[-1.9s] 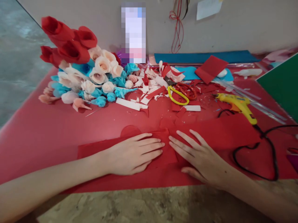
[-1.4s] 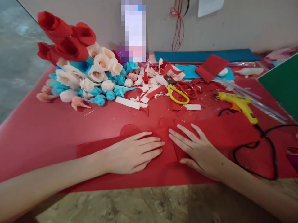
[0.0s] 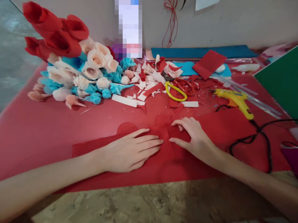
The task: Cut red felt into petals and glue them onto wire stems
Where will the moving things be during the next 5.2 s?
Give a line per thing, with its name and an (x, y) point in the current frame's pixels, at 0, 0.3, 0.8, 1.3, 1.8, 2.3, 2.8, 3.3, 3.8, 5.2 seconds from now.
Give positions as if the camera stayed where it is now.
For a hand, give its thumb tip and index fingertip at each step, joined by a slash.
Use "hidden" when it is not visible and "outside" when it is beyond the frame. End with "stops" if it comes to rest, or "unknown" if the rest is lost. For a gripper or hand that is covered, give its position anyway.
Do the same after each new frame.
long folded red felt strip: (133, 149) (132, 149) (132, 148) (132, 150) (151, 153) (150, 161) (131, 166) (124, 160) (124, 152) (111, 155)
left hand: (147, 158)/(160, 151) (147, 158)/(160, 151) (147, 158)/(159, 150) (142, 151)/(153, 148) (128, 135)/(141, 133) (115, 157)/(135, 145) (169, 134)/(168, 136) (159, 114)/(157, 124) (161, 104)/(164, 102) (139, 88)/(136, 103)
right hand: (170, 140)/(172, 128) (169, 148)/(177, 134) (175, 145)/(177, 141) (167, 145)/(174, 149) (204, 136)/(206, 140) (202, 141)/(201, 147) (185, 138)/(181, 138) (181, 119)/(177, 126) (180, 114)/(178, 119) (165, 87)/(154, 90)

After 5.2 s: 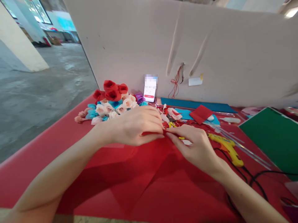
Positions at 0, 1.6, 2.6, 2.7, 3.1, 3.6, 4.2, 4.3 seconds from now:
long folded red felt strip: (140, 167) (165, 154) (176, 164) (179, 129) (159, 167) (162, 164) stops
left hand: (161, 134)/(156, 139) (153, 186)/(163, 193) (166, 150)/(177, 153) (165, 122)/(164, 133) (157, 133)/(156, 139) (160, 145)/(162, 147) stops
right hand: (171, 134)/(165, 133) (179, 120)/(179, 122) (170, 130)/(169, 130) (170, 139)/(169, 142) (179, 142)/(170, 146) (174, 139)/(172, 137) (175, 140)/(178, 146) (176, 138)/(175, 138)

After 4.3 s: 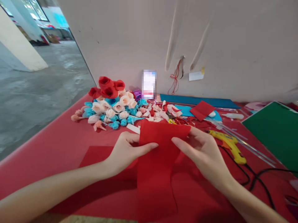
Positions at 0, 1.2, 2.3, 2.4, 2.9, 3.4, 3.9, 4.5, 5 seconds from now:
long folded red felt strip: (157, 164) (179, 165) (175, 170) (175, 170) (173, 169) (173, 169) (174, 170) (178, 169) (175, 168)
left hand: (156, 145)/(157, 147) (139, 166)/(137, 156) (122, 190)/(142, 172) (120, 186)/(140, 170) (117, 189)/(135, 184) (121, 186)/(139, 181) (153, 193)/(167, 181) (141, 222)/(169, 175) (125, 220)/(151, 188)
right hand: (173, 137)/(172, 136) (214, 146)/(215, 145) (203, 163)/(206, 162) (203, 163)/(206, 162) (202, 163)/(206, 163) (203, 163)/(206, 162) (203, 162)/(206, 163) (160, 207)/(151, 200) (151, 211)/(144, 201)

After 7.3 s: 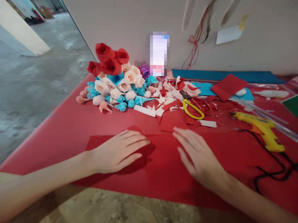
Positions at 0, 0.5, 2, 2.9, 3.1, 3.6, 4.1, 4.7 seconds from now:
long folded red felt strip: (196, 156) (196, 156) (187, 161) (186, 158) (187, 159) (187, 158) (189, 162) (190, 162)
flat red felt strip: (147, 149) (144, 159) stops
left hand: (139, 153)/(151, 142) (164, 133)/(169, 130) (160, 132)/(168, 137) (172, 139)/(176, 136) (175, 142)/(177, 133) (174, 141)/(180, 134) (175, 142)/(181, 138) (175, 143)/(180, 138)
right hand: (180, 150)/(172, 137) (186, 134)/(180, 125) (184, 139)/(181, 141) (183, 138)/(178, 128) (183, 138)/(178, 128) (194, 136)/(183, 127) (194, 139)/(199, 136) (194, 139)/(192, 137)

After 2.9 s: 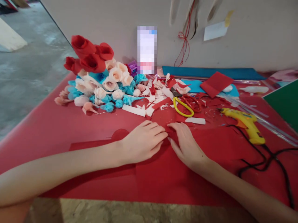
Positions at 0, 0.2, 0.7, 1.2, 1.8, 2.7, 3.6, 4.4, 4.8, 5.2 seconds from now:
long folded red felt strip: (175, 158) (176, 158) (175, 158) (178, 161) (179, 161) (182, 157) (182, 158) stops
left hand: (161, 139)/(166, 135) (164, 141)/(166, 132) (164, 141)/(169, 133) (164, 142)/(170, 137) (165, 142)/(170, 137) (165, 141)/(167, 134) (161, 145)/(169, 143) (162, 143)/(167, 139) stops
right hand: (172, 137)/(167, 127) (173, 136)/(167, 127) (183, 135)/(172, 126) (184, 137)/(188, 133) (184, 137)/(182, 135) (185, 118)/(178, 121) (174, 127)/(171, 127) (174, 127)/(170, 128) (174, 130)/(168, 126) (174, 131)/(168, 126)

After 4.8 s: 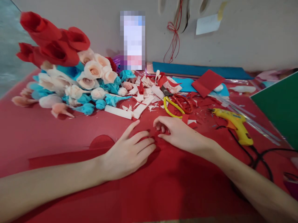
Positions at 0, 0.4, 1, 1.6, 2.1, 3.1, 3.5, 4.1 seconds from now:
long folded red felt strip: (168, 170) (168, 171) (168, 172) (169, 178) (159, 196) (152, 218) (147, 220) (146, 216)
flat red felt strip: (105, 156) (105, 156) (105, 156) (105, 156) (105, 156) (141, 171) (142, 160) (144, 160)
left hand: (149, 151)/(155, 146) (149, 151)/(156, 146) (149, 155)/(158, 148) (147, 153)/(157, 149) (152, 177)/(151, 164) (72, 192)/(88, 176) (80, 166)/(93, 153) (94, 145)/(103, 129)
right hand: (162, 134)/(156, 131) (162, 135)/(155, 130) (162, 130)/(155, 130) (193, 160)/(186, 150) (193, 164)/(192, 159) (199, 186)/(194, 179) (194, 190)/(189, 183) (192, 186)/(190, 180)

